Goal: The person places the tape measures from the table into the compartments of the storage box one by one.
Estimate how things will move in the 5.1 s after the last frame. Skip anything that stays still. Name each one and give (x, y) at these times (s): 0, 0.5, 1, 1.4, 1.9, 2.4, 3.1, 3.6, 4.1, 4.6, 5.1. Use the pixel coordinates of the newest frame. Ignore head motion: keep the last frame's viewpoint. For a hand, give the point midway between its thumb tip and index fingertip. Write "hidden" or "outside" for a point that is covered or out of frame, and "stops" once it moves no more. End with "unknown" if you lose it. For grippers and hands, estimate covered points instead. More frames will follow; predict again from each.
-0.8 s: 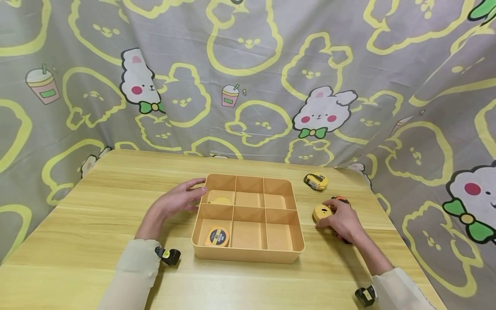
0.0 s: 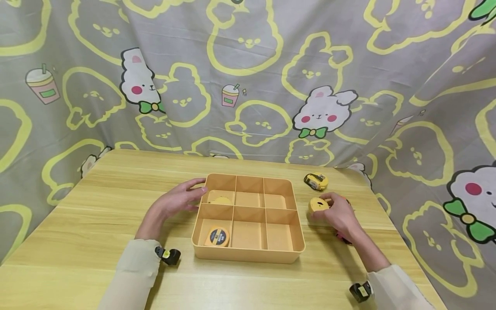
round yellow tape measure: (319, 206) (317, 203) (314, 197) (309, 191) (302, 188) (295, 185) (282, 184) (270, 182) (259, 184) (251, 187) (249, 189)
right hand: (317, 207) (315, 205) (312, 196) (307, 191) (299, 188) (291, 186) (278, 184) (266, 183) (254, 185) (247, 189) (244, 191)

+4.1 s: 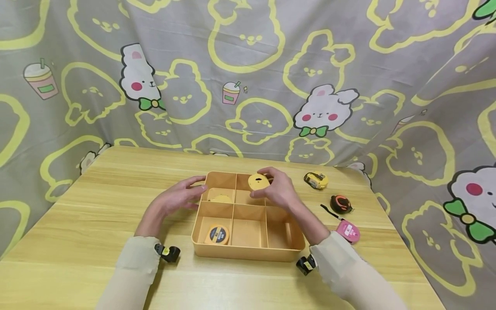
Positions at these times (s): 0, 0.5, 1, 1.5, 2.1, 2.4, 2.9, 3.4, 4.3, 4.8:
round yellow tape measure: (259, 183) (252, 185) (249, 187) (248, 189) (248, 188) (248, 188) (247, 188) stops
right hand: (254, 184) (247, 187) (245, 189) stops

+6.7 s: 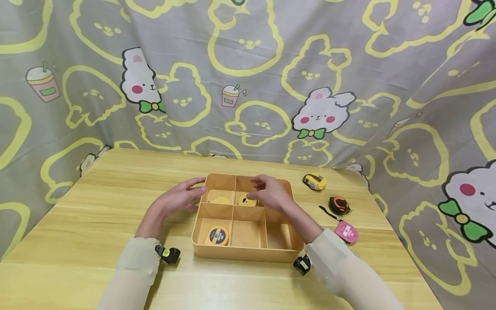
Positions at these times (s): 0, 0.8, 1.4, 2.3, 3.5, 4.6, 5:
right hand: (249, 188) (264, 186) (281, 186) (308, 192) (334, 217) (336, 227) (331, 224)

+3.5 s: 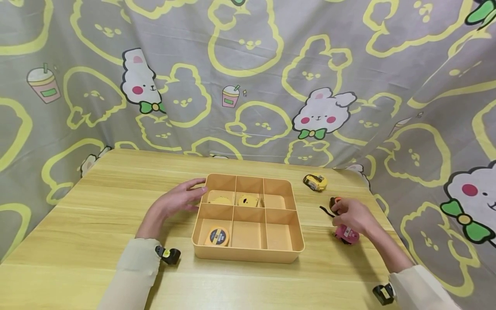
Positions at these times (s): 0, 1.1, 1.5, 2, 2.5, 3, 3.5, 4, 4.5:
pink tape measure: (347, 233) (346, 234) (342, 232) (331, 228) (322, 222) (316, 217) stops
right hand: (335, 218) (337, 227) (331, 224) (322, 221) (313, 214) (308, 210) (309, 212) (311, 215) (311, 215)

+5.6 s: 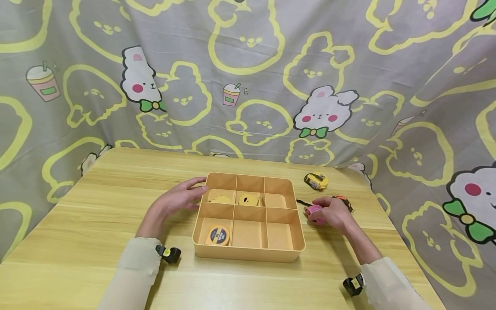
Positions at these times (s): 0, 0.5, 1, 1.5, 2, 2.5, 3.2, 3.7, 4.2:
pink tape measure: (315, 212) (315, 208) (316, 204) (314, 199) (309, 194) (302, 191) (289, 191) (281, 193) (274, 197)
right hand: (313, 212) (312, 208) (314, 203) (313, 197) (308, 192) (299, 189) (287, 189) (277, 192) (267, 197)

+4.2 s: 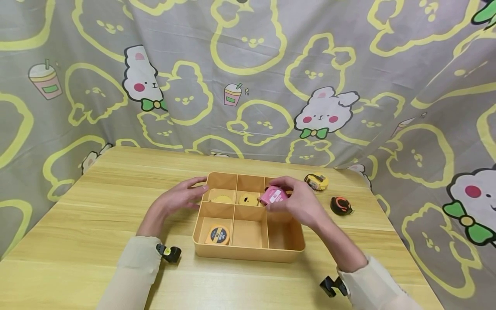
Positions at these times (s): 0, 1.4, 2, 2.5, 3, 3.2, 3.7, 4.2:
pink tape measure: (274, 197) (253, 224) (251, 226) (249, 226) (248, 226) (248, 226) (247, 227) (244, 232)
right hand: (268, 197) (246, 228) (245, 230) (243, 230) stops

